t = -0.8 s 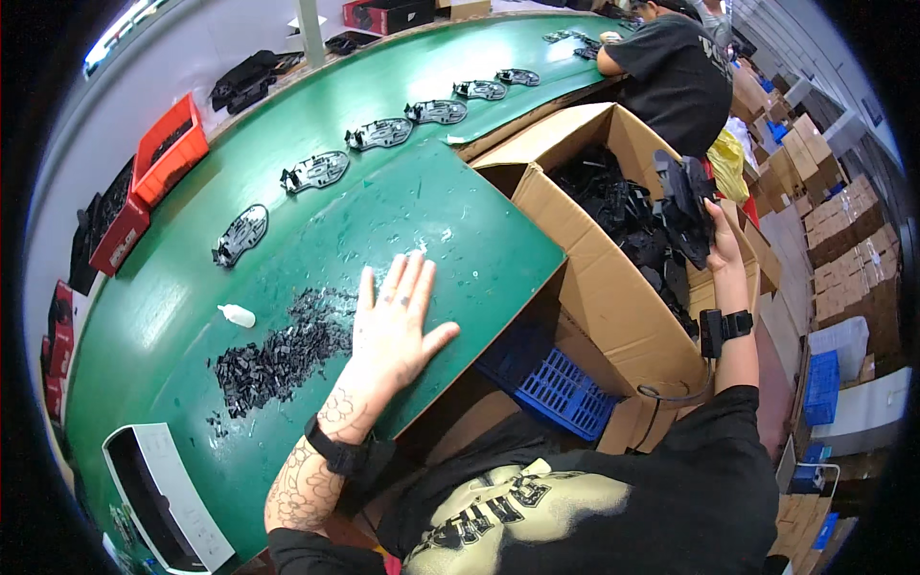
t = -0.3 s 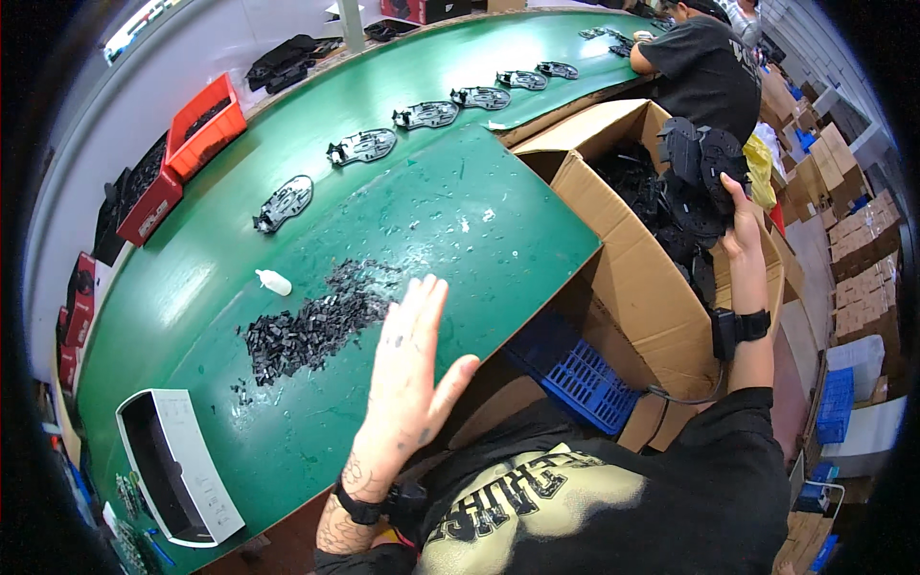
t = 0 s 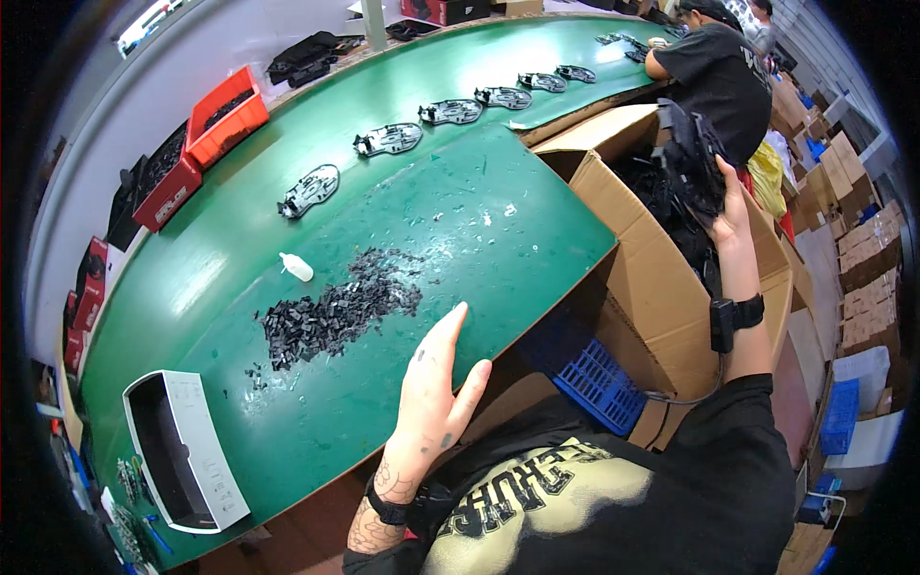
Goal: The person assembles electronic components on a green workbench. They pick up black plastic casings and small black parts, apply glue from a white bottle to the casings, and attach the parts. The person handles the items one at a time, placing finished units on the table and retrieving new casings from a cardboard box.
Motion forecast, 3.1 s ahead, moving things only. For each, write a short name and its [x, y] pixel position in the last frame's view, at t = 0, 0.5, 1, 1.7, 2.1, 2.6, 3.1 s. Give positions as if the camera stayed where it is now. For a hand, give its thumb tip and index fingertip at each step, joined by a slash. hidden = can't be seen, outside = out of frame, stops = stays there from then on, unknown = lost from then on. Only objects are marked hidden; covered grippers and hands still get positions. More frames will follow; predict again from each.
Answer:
bunch of black plastic casings: [691, 161] [601, 204] [521, 216] [495, 240] stops
small stack of black plastic casings: hidden hidden hidden [543, 154] [497, 202] [402, 410] [393, 418]
left hand: [481, 365]/[459, 309] [470, 365]/[453, 318] [482, 341]/[471, 301] [485, 325]/[473, 290] [467, 336]/[411, 281] [324, 483]/[299, 482] [368, 463]/[358, 437]
right hand: [719, 159]/[696, 152] [642, 187]/[625, 178] [544, 190]/[551, 175] [557, 160]/[558, 155] [529, 209]/[524, 193] [425, 414]/[397, 396] [452, 435]/[406, 447]

